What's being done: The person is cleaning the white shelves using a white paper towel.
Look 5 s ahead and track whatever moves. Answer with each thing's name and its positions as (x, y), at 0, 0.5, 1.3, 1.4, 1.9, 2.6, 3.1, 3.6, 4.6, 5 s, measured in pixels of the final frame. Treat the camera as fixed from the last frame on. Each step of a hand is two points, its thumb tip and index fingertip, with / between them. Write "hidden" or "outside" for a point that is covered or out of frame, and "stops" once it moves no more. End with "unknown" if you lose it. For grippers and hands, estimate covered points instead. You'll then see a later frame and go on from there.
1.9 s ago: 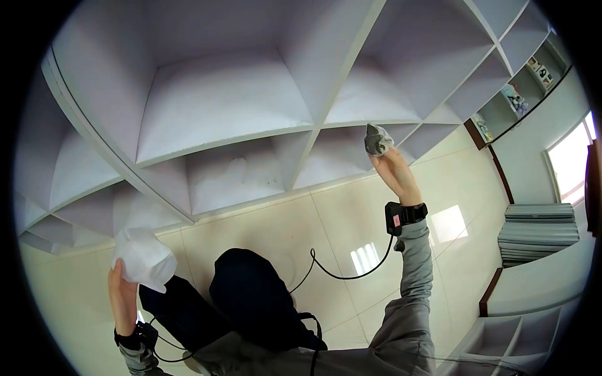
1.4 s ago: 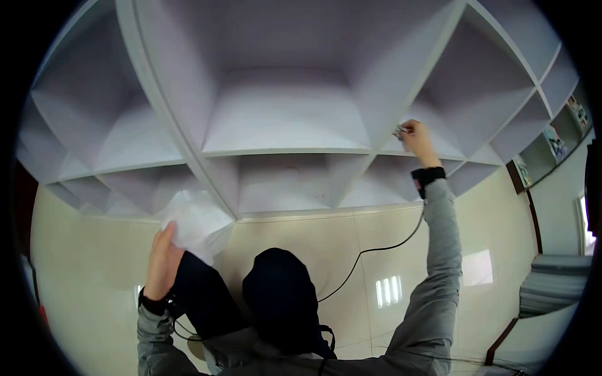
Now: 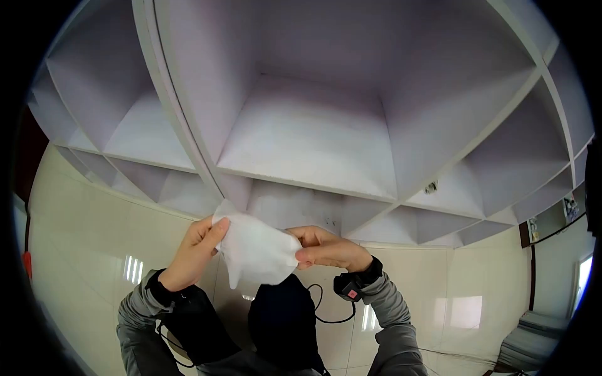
white paper towel: (256, 249) (257, 212) (346, 217) (366, 193) (280, 154) (291, 173) (261, 152) (382, 186) (394, 188) (346, 203)
left hand: (220, 219)/(238, 225) (211, 200)/(216, 199) (197, 122)/(182, 103) (196, 114)/(183, 107) (190, 116)/(177, 123) (188, 111)/(176, 120) (188, 114)/(181, 112) (187, 112)/(177, 120) (189, 112)/(185, 114) (189, 115)/(184, 117)
right hand: (295, 248)/(274, 244) (291, 222)/(294, 215) (368, 223)/(373, 205) (368, 202)/(376, 191) (247, 160)/(250, 149) (264, 172)/(259, 150) (244, 165)/(238, 142) (363, 184)/(372, 164) (386, 192)/(392, 175) (360, 203)/(358, 181)

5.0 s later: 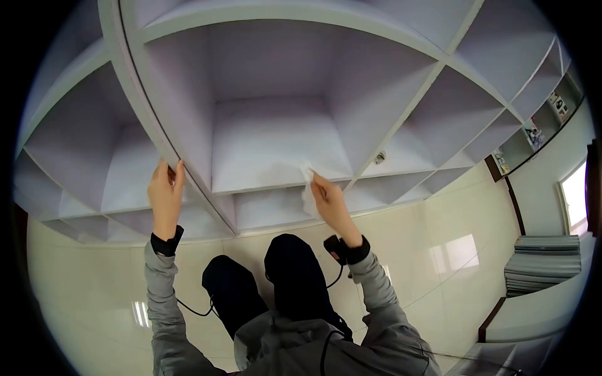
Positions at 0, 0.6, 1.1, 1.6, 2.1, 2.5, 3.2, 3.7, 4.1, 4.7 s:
white paper towel: (309, 190) (322, 173) (221, 158) (221, 135) (221, 104) (226, 107) (224, 105) (287, 99) (319, 98) (335, 157)
right hand: (319, 187)/(313, 172) (325, 172)/(327, 158) (222, 177)/(219, 158) (216, 153)/(217, 134) (219, 116)/(219, 104) (223, 122)/(224, 109) (220, 115)/(223, 102) (278, 104)/(283, 93) (306, 102)/(319, 94) (324, 164)/(337, 147)

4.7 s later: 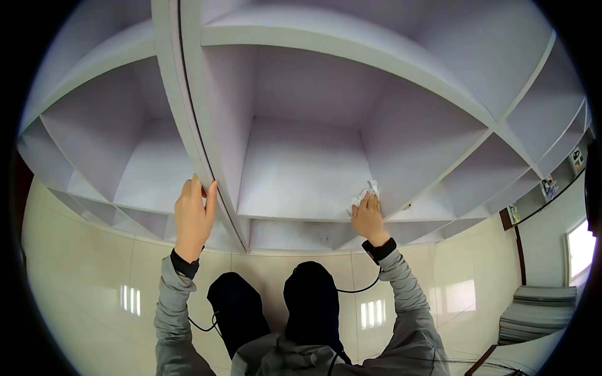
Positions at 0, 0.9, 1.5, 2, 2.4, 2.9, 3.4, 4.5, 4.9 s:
white paper towel: (365, 198) (357, 145) (322, 192) (342, 192) (341, 185) (305, 148) (344, 165) (304, 196) (331, 140)
right hand: (353, 204)/(368, 188) (342, 150)/(355, 143) (318, 209)/(321, 194) (361, 179)/(347, 181) (341, 189)/(344, 174) (298, 153)/(302, 141) (334, 173)/(336, 158) (308, 206)/(308, 186) (321, 145)/(331, 134)

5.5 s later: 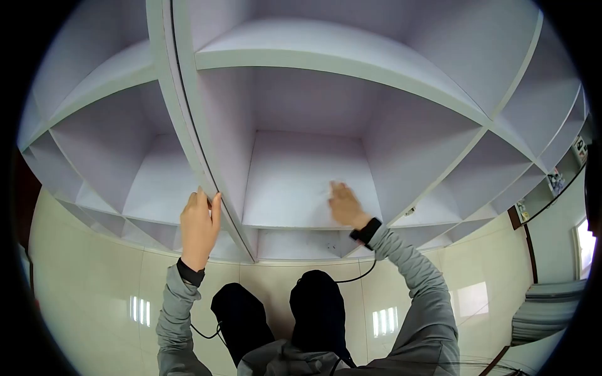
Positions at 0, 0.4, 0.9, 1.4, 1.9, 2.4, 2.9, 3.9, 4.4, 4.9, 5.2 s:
white paper towel: (333, 190) (360, 212) (271, 162) (351, 186) (264, 172) (358, 188) (253, 207) (278, 199) (340, 205) (348, 207) (348, 207)
right hand: (329, 199)/(332, 181) (355, 220)/(362, 202) (273, 171)/(271, 157) (344, 193)/(353, 178) (267, 179)/(268, 162) (354, 196)/(362, 181) (258, 217)/(254, 197) (282, 208)/(281, 189) (343, 211)/(351, 192) (380, 246)/(378, 236) (430, 227)/(430, 220)

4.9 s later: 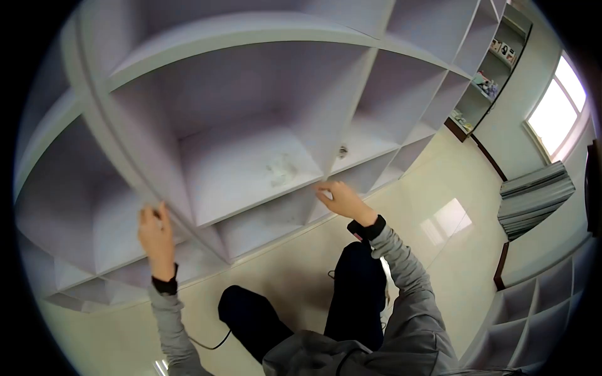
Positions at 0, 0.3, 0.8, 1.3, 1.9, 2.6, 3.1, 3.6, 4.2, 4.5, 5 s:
dirty gray crumpled paper towel: (342, 151) (342, 151) (343, 147) (340, 151) (340, 150) (340, 158) (316, 146) (293, 124) (315, 120) (331, 105) (351, 114)
left hand: (163, 201)/(158, 211) (160, 206)/(157, 213) (145, 220)/(136, 222) (147, 212)/(148, 223) (207, 215)/(190, 213) (292, 177)/(289, 163) stops
right hand: (323, 190)/(318, 183) (366, 158)/(363, 153) (344, 154)/(343, 145) (342, 152)/(342, 148) (342, 151)/(341, 149) (344, 160)/(341, 156) (319, 144)/(317, 145) (293, 121)/(292, 120) (315, 118)/(314, 117) (330, 106)/(328, 104) (350, 112)/(350, 112)

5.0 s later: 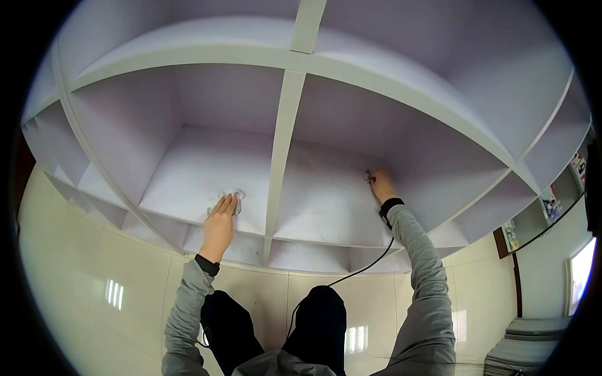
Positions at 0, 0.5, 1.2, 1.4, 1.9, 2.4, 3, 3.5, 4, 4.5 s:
dirty gray crumpled paper towel: (369, 177) (292, 155) (370, 204) (389, 217) (364, 179) (380, 195) (338, 168) (303, 147) (364, 202) (304, 184)
right hand: (368, 174)/(369, 174) (296, 156)/(297, 155) (386, 178)/(386, 179) (392, 214)/(392, 214) (360, 177)/(363, 178) (379, 191)/(380, 191) (374, 154)/(375, 155) (302, 147)/(304, 146) (364, 202)/(362, 202) (313, 184)/(312, 182)

